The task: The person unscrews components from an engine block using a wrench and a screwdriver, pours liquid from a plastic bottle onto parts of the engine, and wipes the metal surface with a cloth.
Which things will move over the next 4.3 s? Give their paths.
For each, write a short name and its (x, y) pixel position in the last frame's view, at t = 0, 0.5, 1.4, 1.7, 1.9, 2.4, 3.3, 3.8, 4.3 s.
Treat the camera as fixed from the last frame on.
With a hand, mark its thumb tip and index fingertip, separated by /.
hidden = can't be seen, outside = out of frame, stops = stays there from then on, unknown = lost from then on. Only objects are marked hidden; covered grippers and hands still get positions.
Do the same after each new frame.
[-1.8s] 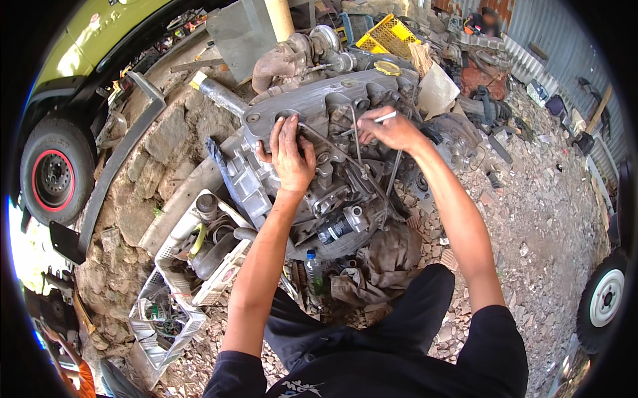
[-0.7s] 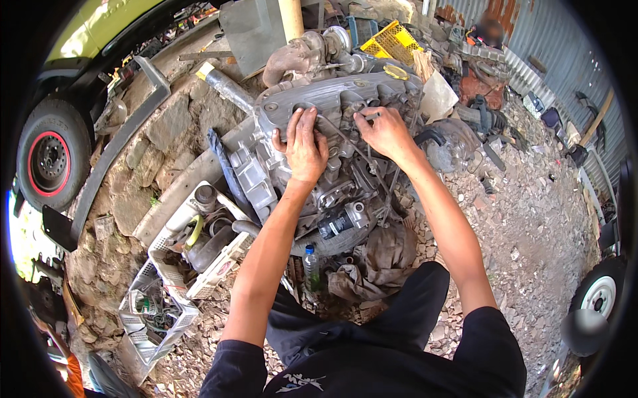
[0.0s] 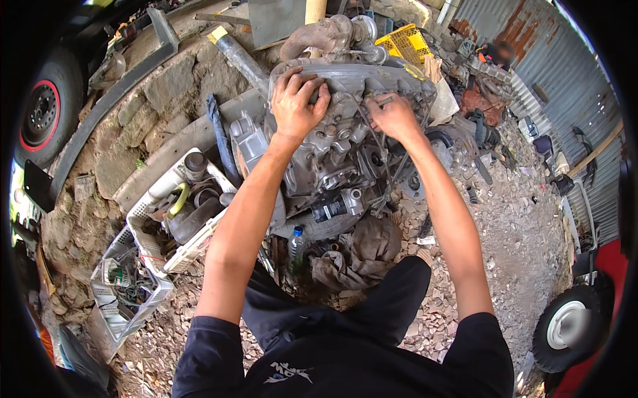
left hand: (322, 87)/(321, 81) (325, 88)/(324, 84) (324, 86)/(322, 82) (324, 87)/(320, 83) (322, 88)/(319, 85) (319, 81)/(312, 75) (320, 72)/(308, 67) stops
right hand: (366, 100)/(369, 108) (367, 102)/(369, 113) (367, 99)/(367, 113) (368, 100)/(367, 111) (369, 98)/(364, 112) (362, 109)/(358, 121) (361, 101)/(362, 107) (368, 112)/(371, 105) (372, 111)/(373, 110)

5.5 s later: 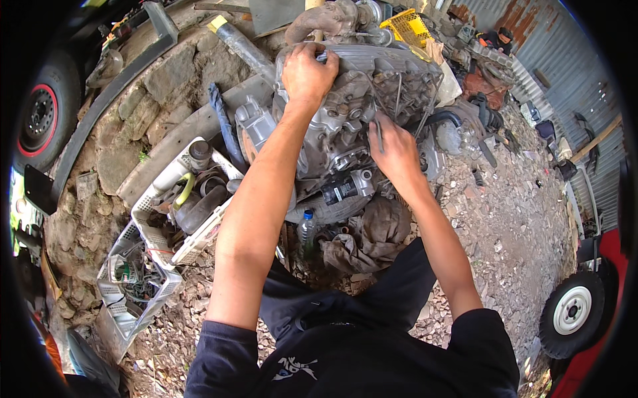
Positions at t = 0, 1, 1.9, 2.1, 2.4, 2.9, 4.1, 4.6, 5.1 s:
small metal wrench: (380, 134) (373, 126) (370, 135) (371, 129) (362, 136) (359, 134) (364, 124) (385, 139) (368, 120)
right hand: (374, 126)/(379, 117) (368, 116)/(372, 110) (363, 120)/(362, 111) (363, 119)/(366, 110) (358, 122)/(360, 112) (356, 121)/(357, 111) (359, 115)/(360, 109) (379, 132)/(380, 121) (366, 111)/(370, 105)

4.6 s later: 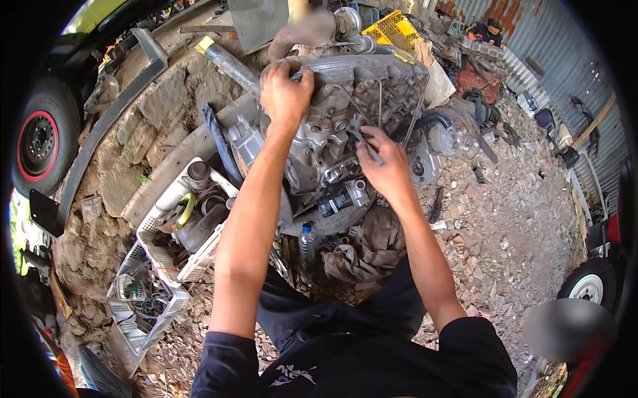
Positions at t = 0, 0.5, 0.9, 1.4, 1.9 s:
small metal wrench: (369, 148) (352, 131) (348, 130) (360, 131) (359, 138)
right hand: (362, 143)/(363, 130) (349, 122)/(353, 115) (346, 121)/(350, 112) (356, 119)/(362, 105) (350, 124)/(358, 108)

